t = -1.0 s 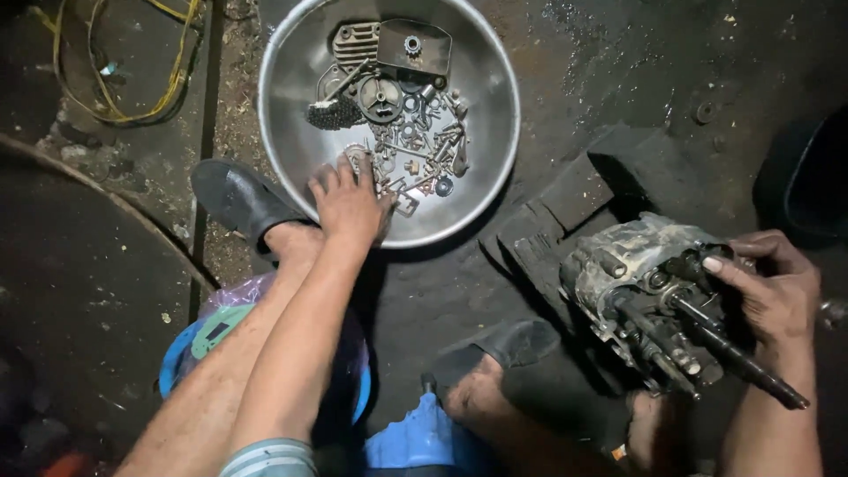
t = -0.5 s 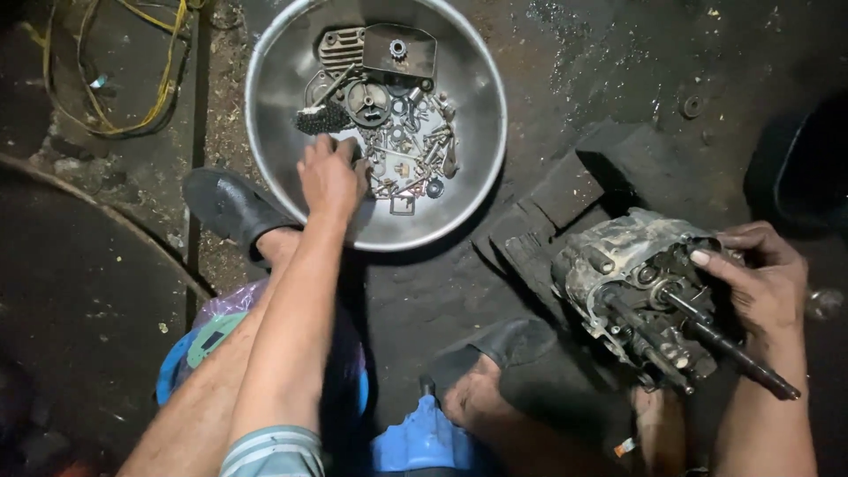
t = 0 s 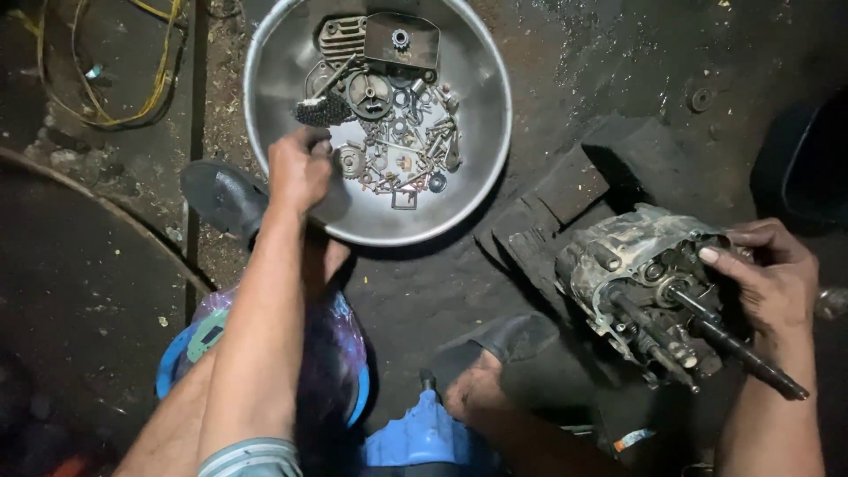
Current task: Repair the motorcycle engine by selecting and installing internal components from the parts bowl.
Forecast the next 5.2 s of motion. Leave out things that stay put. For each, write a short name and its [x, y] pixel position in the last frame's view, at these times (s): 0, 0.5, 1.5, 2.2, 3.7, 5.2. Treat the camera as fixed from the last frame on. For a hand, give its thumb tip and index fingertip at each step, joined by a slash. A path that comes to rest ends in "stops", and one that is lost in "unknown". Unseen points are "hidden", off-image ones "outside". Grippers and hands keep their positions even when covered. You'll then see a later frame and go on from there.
left hand: [326, 148]/[330, 137] [324, 174]/[335, 155] [330, 169]/[323, 141] [329, 179]/[341, 177] [332, 173]/[344, 178] [358, 162]/[377, 133]

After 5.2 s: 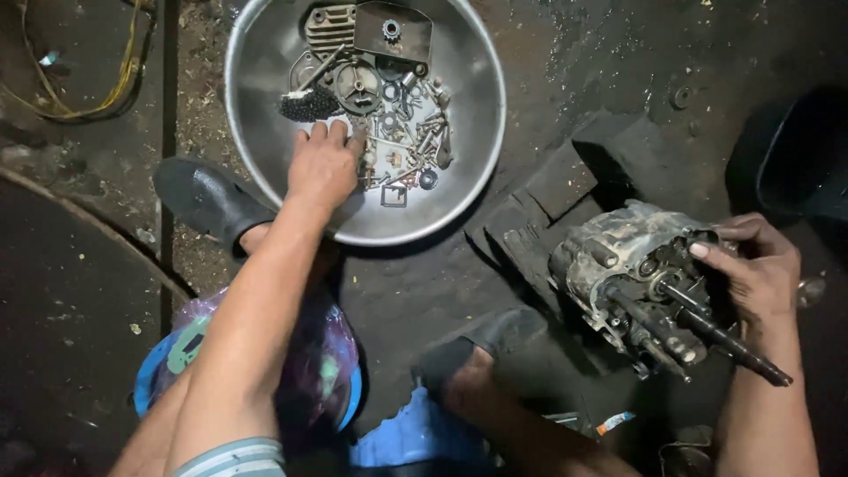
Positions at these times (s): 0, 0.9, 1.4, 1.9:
left hand: [344, 157]/[364, 127] [321, 118]/[334, 94] [445, 163]/[421, 117] [425, 170]/[387, 144]

